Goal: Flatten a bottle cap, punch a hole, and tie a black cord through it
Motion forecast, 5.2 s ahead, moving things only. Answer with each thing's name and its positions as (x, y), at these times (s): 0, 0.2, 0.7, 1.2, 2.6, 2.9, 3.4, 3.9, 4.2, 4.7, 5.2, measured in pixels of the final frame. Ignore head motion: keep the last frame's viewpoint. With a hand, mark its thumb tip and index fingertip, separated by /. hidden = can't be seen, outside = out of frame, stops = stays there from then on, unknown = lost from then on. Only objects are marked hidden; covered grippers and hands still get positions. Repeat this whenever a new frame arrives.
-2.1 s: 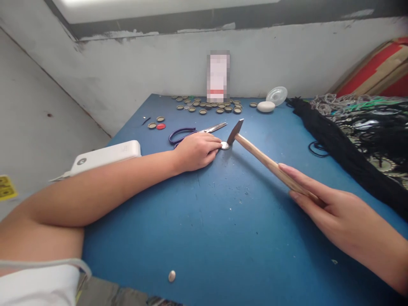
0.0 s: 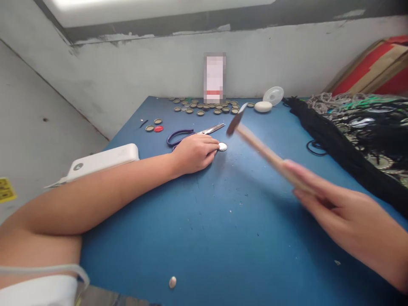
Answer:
wooden-handled hammer: (266, 154) (262, 161) (264, 162) (264, 162) hidden (261, 163) (262, 161) (269, 157) (270, 155) (261, 161) (263, 161)
right hand: (299, 191)/(287, 165) (293, 192)/(276, 169) stops

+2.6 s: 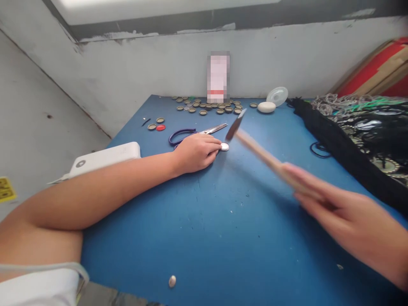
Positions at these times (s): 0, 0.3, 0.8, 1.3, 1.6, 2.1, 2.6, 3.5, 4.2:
wooden-handled hammer: hidden (264, 164) (265, 162) (272, 158) (274, 156) (264, 162) (267, 162) (263, 163) (286, 137)

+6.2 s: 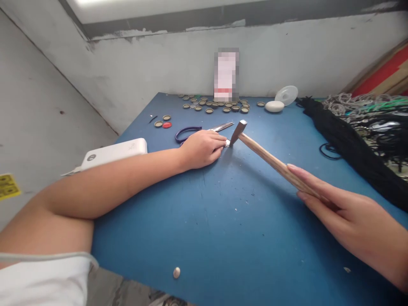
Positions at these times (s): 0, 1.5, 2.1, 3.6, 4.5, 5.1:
wooden-handled hammer: (271, 159) (271, 159) (271, 158) (271, 158) (280, 150) (273, 154)
right hand: (306, 192)/(293, 166) (303, 196)/(291, 169) (301, 190)/(283, 167) (302, 192)/(285, 169) (306, 193)/(293, 167) (309, 191)/(296, 165)

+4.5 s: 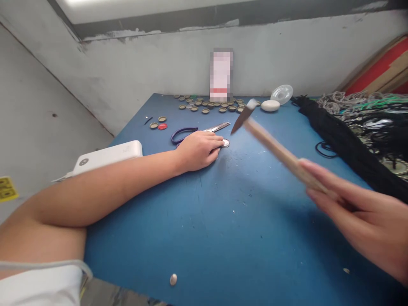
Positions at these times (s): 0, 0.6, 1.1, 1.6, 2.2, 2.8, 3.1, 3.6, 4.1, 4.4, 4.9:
wooden-handled hammer: (278, 150) (271, 155) (270, 157) (269, 158) (270, 157) (269, 159) (281, 146) (280, 146) (270, 159) (271, 157) (291, 135)

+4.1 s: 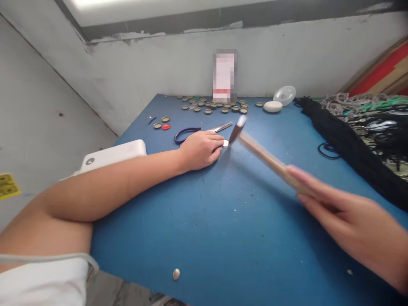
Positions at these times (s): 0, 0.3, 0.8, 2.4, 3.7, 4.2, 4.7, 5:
wooden-handled hammer: (270, 159) (272, 157) (292, 136) (272, 155) hidden hidden (268, 161) (270, 159)
right hand: (306, 193)/(294, 167) (302, 191)/(289, 167) (312, 188)/(308, 159) (305, 195)/(289, 170) unknown

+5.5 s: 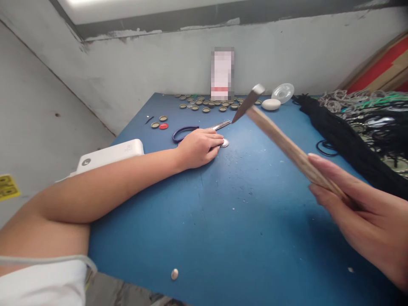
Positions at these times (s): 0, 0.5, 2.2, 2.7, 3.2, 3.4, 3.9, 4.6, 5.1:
wooden-handled hammer: (281, 141) hidden (287, 139) (267, 158) (277, 143) (276, 143) (275, 150) (275, 153) (268, 160)

